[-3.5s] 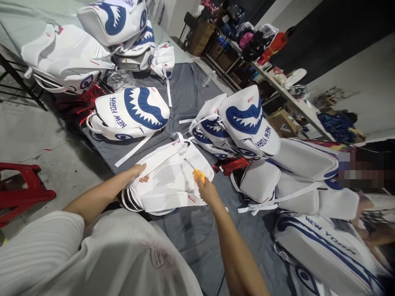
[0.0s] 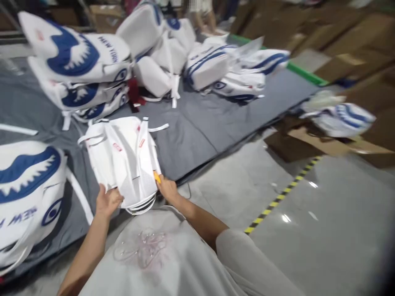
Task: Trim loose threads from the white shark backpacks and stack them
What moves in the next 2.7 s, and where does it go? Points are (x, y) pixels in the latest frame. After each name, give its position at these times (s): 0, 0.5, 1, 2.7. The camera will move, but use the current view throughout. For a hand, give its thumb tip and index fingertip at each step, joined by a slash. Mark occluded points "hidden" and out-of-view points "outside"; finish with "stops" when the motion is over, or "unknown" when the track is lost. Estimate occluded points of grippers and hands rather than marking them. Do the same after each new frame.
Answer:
orange-handled thread trimming tool: (157, 178) (159, 178) (179, 207) (170, 190)
white shark backpack: (123, 163) (123, 162) (120, 158) (134, 159)
left hand: (98, 186)/(113, 184) (89, 186)/(113, 179) (96, 182)/(119, 180) (112, 201)/(121, 183)
right hand: (154, 181)/(157, 179) (158, 183)/(161, 181) (178, 212)/(180, 212) (172, 197)/(174, 197)

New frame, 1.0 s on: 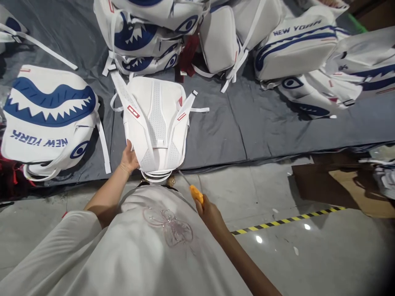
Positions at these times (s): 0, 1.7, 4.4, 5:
orange-handled thread trimming tool: (196, 193) (193, 175) (206, 125) (192, 144)
white shark backpack: (156, 126) (171, 132) (182, 123) (191, 117)
left hand: (128, 140)/(147, 147) (138, 163)/(151, 150) (178, 98)/(172, 110) (194, 102)/(181, 114)
right hand: (193, 197)/(194, 197) (193, 182)/(193, 183) (208, 128)/(208, 132) (193, 140)/(189, 149)

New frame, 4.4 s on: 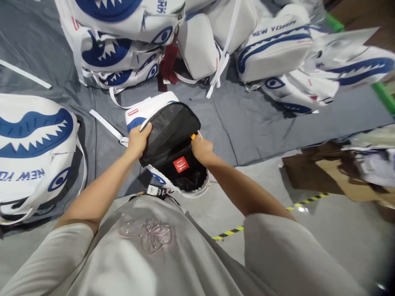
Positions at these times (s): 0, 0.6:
orange-handled thread trimming tool: (194, 137) (180, 160)
left hand: (157, 121)/(154, 131) (172, 127)/(163, 136)
right hand: (196, 141)/(196, 144) (180, 156)/(178, 164)

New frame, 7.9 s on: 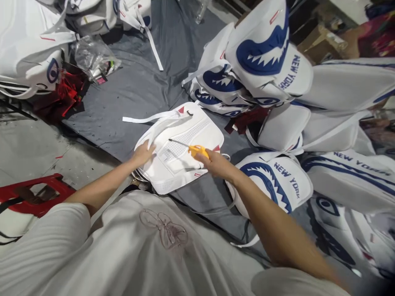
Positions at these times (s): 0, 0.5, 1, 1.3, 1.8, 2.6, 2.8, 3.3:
orange-handled thread trimming tool: (197, 151) (230, 164) (226, 173) (235, 147) (233, 170) (175, 194) (166, 187) (163, 187)
left hand: (157, 147)/(153, 144) (180, 192)/(186, 177) (169, 195)/(177, 177) (173, 184)/(180, 173) (174, 158)/(170, 163) (146, 133)/(147, 135) (151, 136)/(154, 141) (155, 137)/(162, 145)
right hand: (199, 149)/(199, 152) (229, 164)/(232, 170) (227, 174)/(231, 180) (232, 152)/(232, 155) (224, 177)/(223, 179) (172, 197)/(173, 199) (162, 190)/(164, 192) (161, 189)/(163, 192)

